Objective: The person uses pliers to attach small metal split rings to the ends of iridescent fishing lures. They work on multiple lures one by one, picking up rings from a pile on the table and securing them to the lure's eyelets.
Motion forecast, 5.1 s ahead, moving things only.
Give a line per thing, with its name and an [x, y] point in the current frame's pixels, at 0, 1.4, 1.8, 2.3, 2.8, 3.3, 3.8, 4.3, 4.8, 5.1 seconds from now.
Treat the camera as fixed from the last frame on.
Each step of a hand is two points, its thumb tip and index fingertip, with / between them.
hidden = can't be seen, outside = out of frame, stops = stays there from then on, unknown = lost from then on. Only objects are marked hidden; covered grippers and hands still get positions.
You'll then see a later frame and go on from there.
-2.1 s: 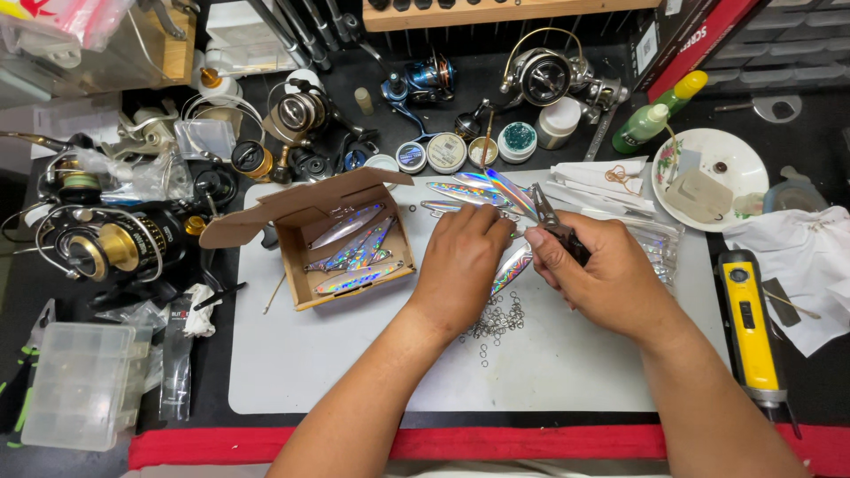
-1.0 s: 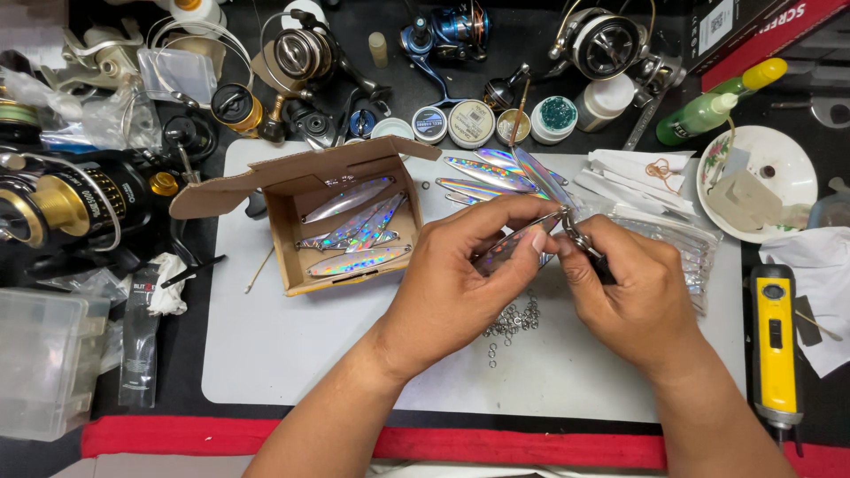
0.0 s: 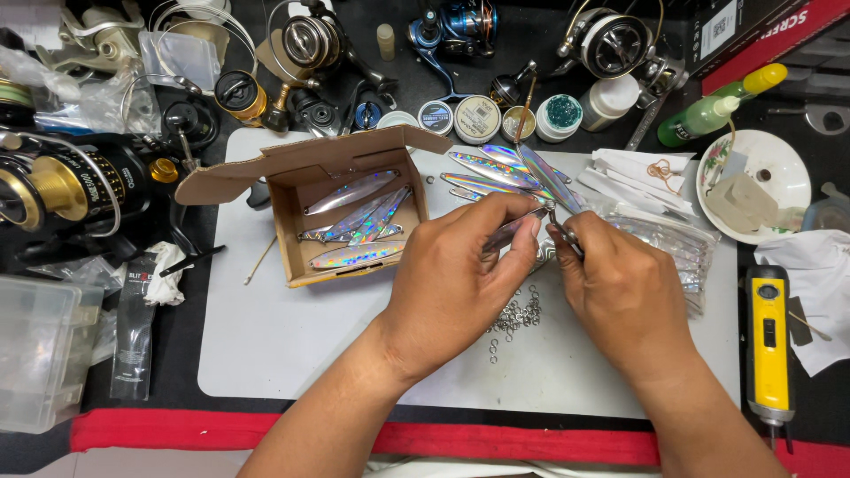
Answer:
black-handled split ring pliers: [567, 238] [574, 271] [579, 293] [575, 268] [565, 258] [576, 267] [555, 246] [576, 286] [574, 274] [596, 299]
iridescent fishing lure: [506, 232] [507, 242] [508, 253] [504, 241] [501, 233] [503, 241] [498, 226] [520, 248] [542, 269] [548, 273]
small metal split ring: [550, 206] [559, 239] [560, 253] [558, 233] [548, 220] [556, 227] [541, 214] [570, 242] [563, 230] hidden
left hand: [534, 228]/[533, 213] [560, 239]/[553, 252] [559, 252]/[558, 258] [556, 235]/[548, 248] [548, 228]/[547, 231] [555, 236]/[550, 238] [540, 220]/[543, 219] [564, 247]/[564, 253] [560, 233]/[558, 235] [565, 248]/[560, 255]
right hand: [558, 239]/[574, 243] [553, 292]/[526, 310] [568, 316]/[522, 331] [559, 286]/[565, 326] [547, 267]/[549, 294] [565, 282]/[560, 323] [543, 259]/[558, 267] [573, 299]/[537, 343] [556, 294]/[519, 310] [589, 313]/[555, 337]

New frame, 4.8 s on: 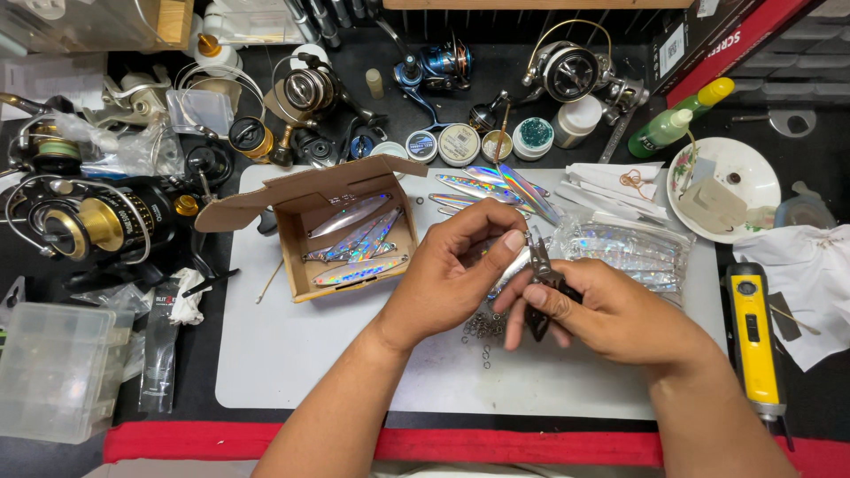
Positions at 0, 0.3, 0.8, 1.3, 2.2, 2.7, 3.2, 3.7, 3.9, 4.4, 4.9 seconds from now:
black-handled split ring pliers: [543, 276] [561, 296] [542, 273] [545, 286] [550, 294] [549, 271] [530, 244] [554, 277] [549, 255] [540, 260] [582, 224]
iridescent fishing lure: [509, 271] [515, 274] [478, 248] hidden hidden hidden hidden hidden hidden [477, 241] [507, 237]
small metal split ring: [527, 236] hidden hidden hidden [521, 243] [519, 232] [513, 221] [527, 237] [520, 222] [502, 204] [483, 187]
left hand: [520, 238]/[521, 241] [527, 251]/[526, 259] [519, 230]/[516, 238] [520, 240]/[514, 253] [516, 243]/[522, 263] [510, 229]/[516, 241] [509, 219]/[509, 222] [518, 235]/[529, 240] [510, 225]/[522, 235] [503, 216]/[517, 213] [489, 203]/[485, 193]
right hand: [526, 294]/[499, 312] [553, 308]/[530, 334] [530, 292]/[509, 293] [536, 307]/[516, 333] [550, 303]/[542, 342] [539, 270]/[549, 319] [530, 255]/[548, 258] [536, 278]/[537, 330] [539, 257]/[537, 299] [532, 267]/[514, 269] [550, 234]/[534, 230]

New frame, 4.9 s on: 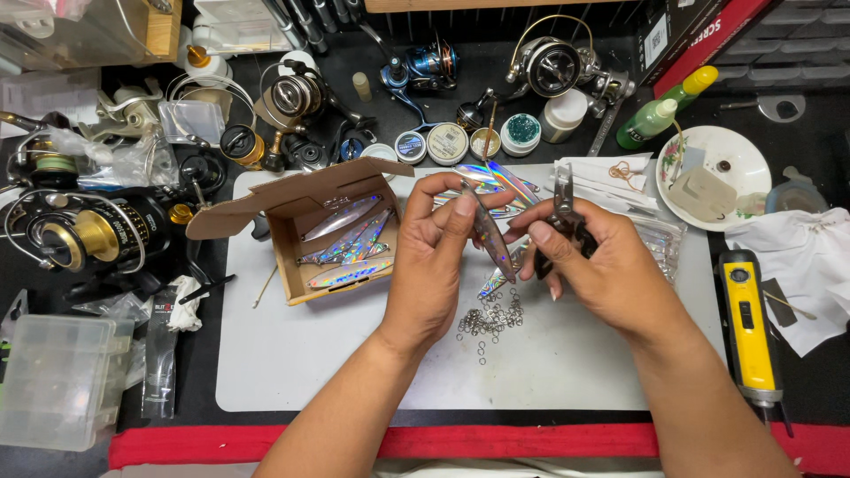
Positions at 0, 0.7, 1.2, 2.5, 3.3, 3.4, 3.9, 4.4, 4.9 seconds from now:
black-handled split ring pliers: [564, 218] [614, 196] [604, 196] [551, 224] [532, 246] [528, 248] [522, 249] stops
iridescent fishing lure: [489, 234] [529, 240] [499, 247] [452, 201] [450, 202] [449, 203] [453, 211] stops
left hand: [468, 200]/[466, 191] [518, 244]/[530, 223] [512, 248]/[493, 256] [487, 207]/[483, 207] [487, 209]/[490, 203] [489, 210]/[489, 205] [493, 219]/[493, 210] [492, 222]/[492, 211] [492, 215]/[494, 198]
right hand: [533, 229]/[519, 226] [561, 207]/[577, 205] [568, 191]/[557, 199] [534, 229]/[506, 226] [518, 258]/[493, 252] [515, 261]/[489, 256] [512, 265]/[515, 289] [504, 262]/[517, 288] [506, 261]/[517, 289]

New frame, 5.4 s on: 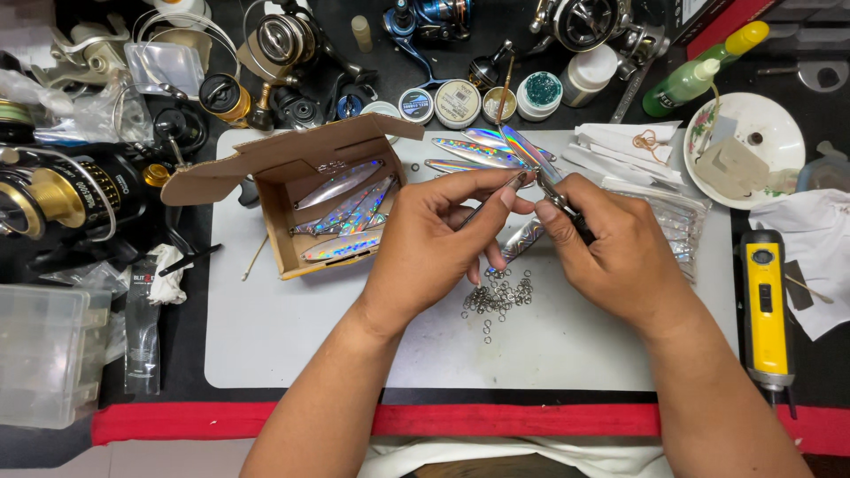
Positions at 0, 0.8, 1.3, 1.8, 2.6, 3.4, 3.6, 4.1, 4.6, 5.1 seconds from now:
black-handled split ring pliers: [562, 203] [554, 206] [551, 207] [545, 206] [539, 207] [558, 241] [566, 272] [570, 283] [573, 292] [570, 245]
iridescent fishing lure: [489, 195] [480, 212] [475, 214] [473, 215] hidden [466, 224] hidden hidden hidden hidden
small metal split ring: [533, 170] [524, 183] [524, 187] [520, 184] [518, 180] [532, 209] [538, 221] [542, 229] [539, 234] [534, 205]
left hand: [513, 193]/[527, 178] [508, 201]/[522, 188] [508, 197]/[521, 197] [506, 199]/[516, 196] [503, 201]/[503, 192] [521, 204]/[527, 214] [528, 216]/[529, 231] [530, 226]/[536, 241] [526, 229]/[536, 250] [524, 207]/[529, 227]
right hand: [543, 208]/[545, 210] [540, 209]/[558, 213] [539, 209]/[564, 216] [538, 211]/[563, 213] [544, 218]/[560, 211] [538, 259]/[507, 277] [556, 279]/[509, 322] [566, 294]/[508, 348] [572, 301]/[542, 374] [570, 252]/[596, 299]

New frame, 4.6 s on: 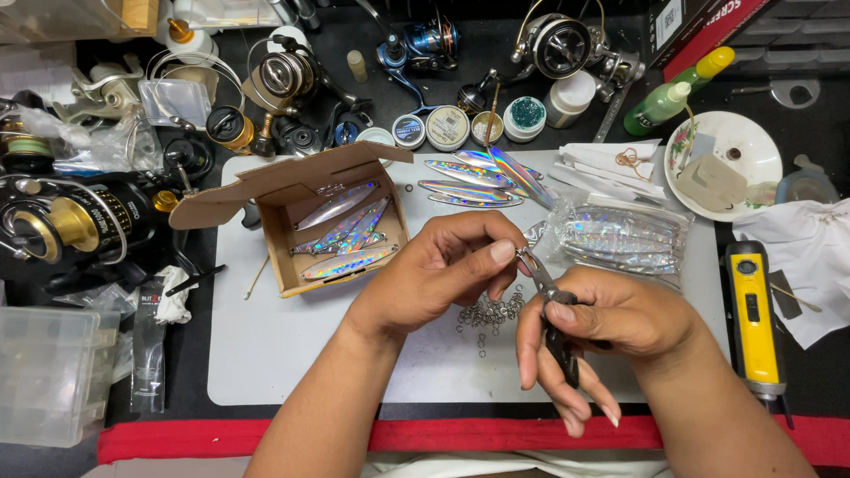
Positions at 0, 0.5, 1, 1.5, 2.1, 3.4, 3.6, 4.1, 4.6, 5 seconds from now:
black-handled split ring pliers: [555, 305] [553, 261] [541, 247] [561, 298] [536, 246] [530, 241] [530, 239] [544, 254] [534, 263] [588, 247]
small metal split ring: [521, 251] [517, 224] [514, 222] [523, 255] [501, 217] [498, 216] [501, 212] [516, 221] hidden hidden
left hand: [508, 247]/[520, 266] [506, 227]/[512, 244] [511, 226]/[509, 235] [515, 255]/[526, 266] [497, 224]/[489, 238] [494, 226]/[491, 237] [498, 222]/[499, 226] [508, 224]/[513, 227] [515, 220]/[515, 225] [497, 202]/[495, 190]
right hand: [552, 314]/[529, 385] [553, 268]/[580, 312] [549, 262]/[570, 261] [553, 305]/[522, 357] [522, 259]/[547, 279] [522, 258]/[553, 259] [521, 253]/[551, 259] [532, 272]/[510, 294] [518, 282]/[544, 297] [561, 271]/[534, 293]

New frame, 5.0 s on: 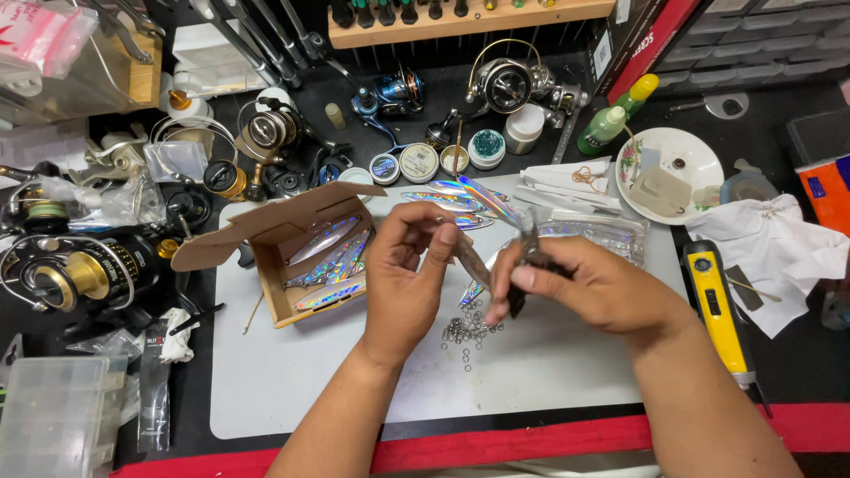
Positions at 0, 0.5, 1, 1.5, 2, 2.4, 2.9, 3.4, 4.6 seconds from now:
black-handled split ring pliers: [529, 255] [544, 216] [560, 229] [553, 229] [562, 210] [529, 229] [534, 192] [508, 212] [520, 206]
iridescent fishing lure: [469, 259] [440, 208] [450, 207] [451, 206] [452, 202] [431, 237] [318, 263] hidden [321, 245]
left hand: [450, 223]/[449, 214] [401, 202]/[362, 182] [425, 206]/[423, 187] [425, 207]/[420, 180] [425, 209]/[416, 183] [411, 207]/[414, 186] [317, 250]/[327, 232] [321, 254]/[337, 234] [455, 329]/[449, 326]
right hand: [507, 278]/[488, 300] [496, 235]/[491, 209] [504, 221]/[506, 210] [499, 227]/[503, 210] [509, 212]/[511, 204] [486, 240]/[487, 228] [520, 204]/[503, 192] [491, 218]/[482, 213] [511, 215]/[493, 201]

